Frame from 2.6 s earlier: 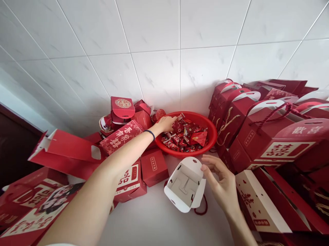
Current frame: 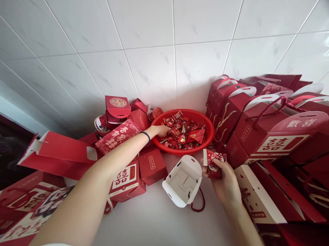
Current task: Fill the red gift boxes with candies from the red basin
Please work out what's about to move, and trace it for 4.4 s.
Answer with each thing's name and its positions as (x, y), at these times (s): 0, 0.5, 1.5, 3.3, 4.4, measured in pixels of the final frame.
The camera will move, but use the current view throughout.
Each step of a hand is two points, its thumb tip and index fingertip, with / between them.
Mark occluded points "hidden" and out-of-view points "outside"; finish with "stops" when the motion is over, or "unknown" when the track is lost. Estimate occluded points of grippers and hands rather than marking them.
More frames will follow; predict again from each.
small red gift box with dark red cord handle: (183, 182) (183, 182) (183, 182) (179, 190) (181, 191)
bunch of red and white candy packets: (214, 163) (213, 164) (218, 163) (177, 189) hidden
left hand: (164, 137)/(170, 138) (164, 142)/(169, 141) (183, 134)/(183, 135) (162, 181)/(172, 180) (178, 189)/(179, 181)
right hand: (213, 158)/(209, 161) (214, 155)/(208, 162) (221, 155)/(214, 157) (195, 179)/(195, 168) (196, 184)/(196, 178)

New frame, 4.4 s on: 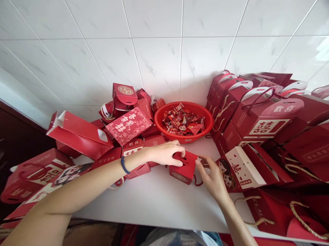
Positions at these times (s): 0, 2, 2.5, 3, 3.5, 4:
small red gift box with satin ribbon: (155, 143) (155, 143) (155, 143) (157, 153) (176, 161) (182, 168)
left hand: (182, 164)/(182, 159) (184, 161)/(185, 160) (150, 143)/(154, 137) (164, 146)/(159, 138) (170, 160)/(172, 166) (174, 174)/(171, 175)

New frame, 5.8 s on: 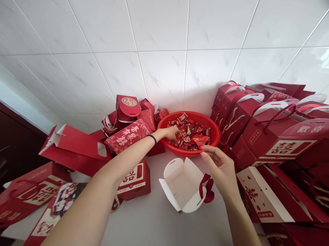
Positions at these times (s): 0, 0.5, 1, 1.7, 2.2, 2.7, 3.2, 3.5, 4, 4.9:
small red gift box with satin ribbon: (182, 186) (182, 186) (182, 186) (182, 186) (182, 186) (182, 186) (182, 186) (182, 186) (182, 186) (183, 197)
bunch of red and white candy packets: hidden (202, 140) (206, 152) (208, 154) (208, 155) (210, 156) (209, 155) (210, 153) (214, 153) (205, 170)
handful of small wrapped candies: hidden hidden hidden (188, 131) (188, 132) (188, 133) (189, 135) (185, 137) (190, 136) (182, 198)
left hand: (176, 143)/(179, 140) (203, 142)/(204, 136) (197, 135)/(203, 137) (186, 139)/(186, 139) (180, 146)/(181, 146) (186, 151)/(189, 150) (189, 139)/(193, 138) (183, 141)/(188, 140) (191, 141)/(195, 139) (172, 179)/(183, 173)
right hand: (202, 152)/(201, 149) (206, 147)/(205, 142) (206, 150)/(207, 147) (210, 151)/(210, 150) (210, 152)/(211, 152) (211, 151)/(212, 152) (215, 151)/(213, 151) (212, 153)/(212, 148) (217, 151)/(216, 148) (207, 171)/(206, 165)

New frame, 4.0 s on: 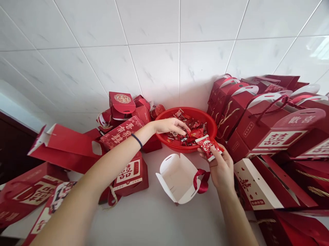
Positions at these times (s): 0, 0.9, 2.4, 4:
small red gift box with satin ribbon: (178, 180) (178, 191) (181, 186) (182, 187)
bunch of red and white candy packets: (208, 147) (199, 164) (182, 187) hidden
handful of small wrapped candies: (185, 132) (177, 192) hidden hidden
left hand: (186, 136)/(190, 135) (167, 174)/(178, 168) (165, 184)/(176, 160) (179, 186)/(185, 172)
right hand: (211, 145)/(210, 143) (200, 164)/(199, 159) (199, 188)/(202, 189) (182, 187)/(187, 170)

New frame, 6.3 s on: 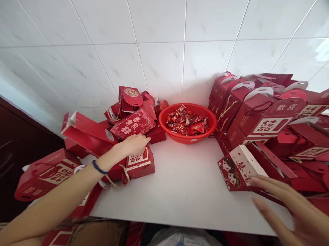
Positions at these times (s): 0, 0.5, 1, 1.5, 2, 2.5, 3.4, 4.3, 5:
small red gift box with cream double-happiness panel: (140, 160) (177, 153) (182, 155) (182, 163) (182, 160) (179, 158) stops
left hand: (142, 145)/(149, 143) (163, 149)/(169, 153) (179, 168)/(177, 172) (169, 174)/(178, 149) (171, 169)/(178, 152) (173, 116)/(177, 117) (180, 113)/(181, 113) (173, 122)/(175, 119) (176, 127)/(175, 125)
right hand: (246, 198)/(242, 180) (199, 165)/(195, 151) (188, 155)/(189, 160) (189, 174)/(194, 146) (190, 168)/(194, 143) (199, 131)/(197, 131) (196, 113)/(197, 113) (196, 110)/(195, 112) (195, 112)/(194, 112)

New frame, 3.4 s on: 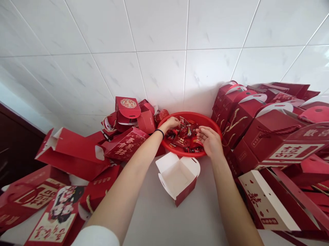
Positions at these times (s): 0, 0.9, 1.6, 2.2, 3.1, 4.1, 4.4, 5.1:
bunch of red and gold candy packets: hidden (200, 129) (200, 130) (200, 130) (213, 128) (215, 127) (208, 129) (181, 154)
handful of small red wrapped candies: hidden hidden hidden hidden hidden (184, 135) (171, 165) (174, 191)
left hand: (182, 125)/(182, 124) (174, 134)/(176, 130) (177, 139)/(176, 137) (179, 134)/(180, 134) (188, 153)/(190, 154) (189, 137)/(185, 141) (183, 161)/(185, 162) (168, 158)/(172, 155)
right hand: (199, 129)/(200, 128) (199, 124)/(198, 126) (198, 126)/(196, 126) (197, 126)/(197, 126) (210, 125)/(206, 125) (212, 123)/(209, 123) (203, 124)/(201, 127) (174, 156)/(186, 159)

